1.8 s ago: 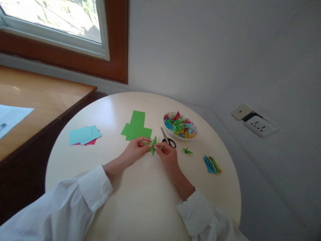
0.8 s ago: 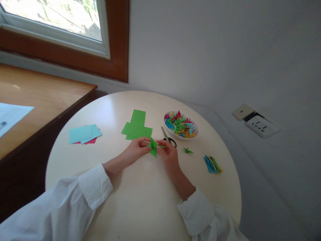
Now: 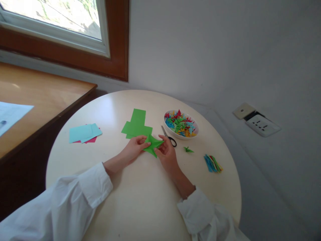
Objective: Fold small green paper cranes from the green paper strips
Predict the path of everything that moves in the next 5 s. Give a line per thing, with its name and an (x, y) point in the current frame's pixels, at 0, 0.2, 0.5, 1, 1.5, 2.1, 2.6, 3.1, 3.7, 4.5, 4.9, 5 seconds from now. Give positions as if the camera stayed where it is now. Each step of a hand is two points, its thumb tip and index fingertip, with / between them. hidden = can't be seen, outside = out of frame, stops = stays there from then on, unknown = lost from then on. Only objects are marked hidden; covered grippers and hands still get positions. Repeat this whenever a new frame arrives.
left hand: (155, 143)/(151, 141) (153, 142)/(150, 140) (153, 141)/(150, 140) (153, 142)/(149, 140) (151, 141)/(148, 139) (149, 139)/(147, 139) (150, 138)/(146, 140) (152, 140)/(149, 142) (156, 148)/(152, 142) (156, 146)/(153, 139) (154, 143)/(151, 137) (154, 143)/(151, 138)
right hand: (154, 148)/(158, 136) (155, 147)/(159, 136) (156, 147)/(160, 136) (156, 146)/(160, 136) (155, 146)/(158, 138) (156, 145)/(159, 138) (157, 144)/(160, 137) (159, 142)/(158, 140) (161, 141)/(160, 140) (163, 141)/(163, 140) (165, 140)/(165, 139) (166, 139)/(166, 138)

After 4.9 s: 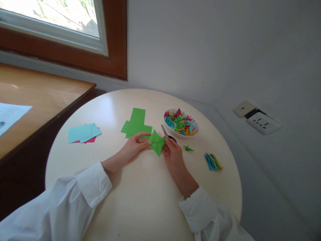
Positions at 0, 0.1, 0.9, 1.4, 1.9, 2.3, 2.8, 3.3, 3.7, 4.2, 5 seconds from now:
left hand: (154, 142)/(151, 136) (154, 141)/(151, 137) (153, 140)/(152, 139) (149, 138)/(150, 139) (148, 137)/(149, 138) (150, 138)/(149, 139) (153, 140)/(150, 141) (153, 140)/(149, 137) (153, 139)/(151, 140) (155, 141)/(150, 140) (152, 139)/(149, 140)
right hand: (165, 139)/(165, 137) (166, 138)/(166, 137) (165, 138)/(165, 138) (163, 139)/(163, 138) (162, 140)/(162, 138) (158, 143)/(157, 141) (158, 143)/(157, 143) (157, 143)/(155, 143) (157, 143)/(155, 144) (157, 144)/(154, 145) (154, 145)/(155, 147)

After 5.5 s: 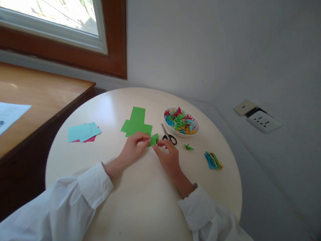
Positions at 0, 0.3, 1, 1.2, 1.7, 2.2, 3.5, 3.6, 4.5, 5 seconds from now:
left hand: (151, 141)/(150, 141) (151, 142)/(152, 142) (151, 144)/(153, 144) (151, 144)/(152, 144) (153, 145)/(152, 144) (156, 145)/(154, 140) (157, 148)/(152, 141) (157, 149)/(152, 142) (156, 144)/(154, 140) (156, 145)/(153, 141)
right hand: (154, 146)/(156, 145) (156, 145)/(156, 146) (157, 145)/(155, 146) (157, 146)/(155, 147) (157, 146)/(155, 148) (157, 145)/(157, 144) (156, 143)/(161, 139) (157, 143)/(162, 139) (159, 143)/(157, 141) (160, 144)/(156, 140)

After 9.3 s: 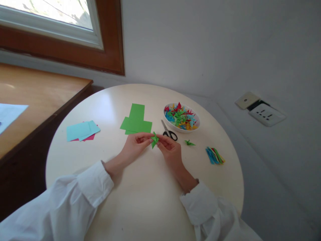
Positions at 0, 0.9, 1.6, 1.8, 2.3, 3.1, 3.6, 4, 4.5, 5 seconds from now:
partly folded green origami paper: (154, 140) (154, 141) (154, 141) (154, 139) (155, 138) (160, 146) (160, 146) stops
left hand: (156, 140)/(155, 137) (153, 139)/(154, 140) (155, 140)/(153, 140) (157, 140)/(153, 139) (160, 145)/(154, 145) (162, 152)/(157, 157) (163, 151)/(156, 157) (163, 150)/(154, 156) stops
right hand: (156, 142)/(156, 136) (156, 141)/(155, 140) (155, 142)/(157, 137) (155, 141)/(158, 136) (156, 141)/(160, 135) (157, 141)/(160, 153) (155, 141)/(156, 155) (156, 141)/(159, 154) (156, 140)/(161, 155) (158, 139)/(163, 152)

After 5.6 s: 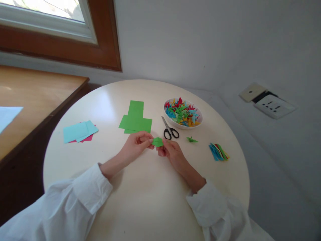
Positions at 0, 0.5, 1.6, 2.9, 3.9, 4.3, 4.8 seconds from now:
left hand: (157, 140)/(154, 140) (159, 146)/(157, 141) (158, 143)/(156, 138) (159, 144)/(157, 142) (157, 143)/(154, 143) stops
right hand: (162, 138)/(157, 150) (163, 137)/(158, 151) (158, 143)/(158, 141) (158, 143)/(158, 144) (158, 142)/(157, 144) stops

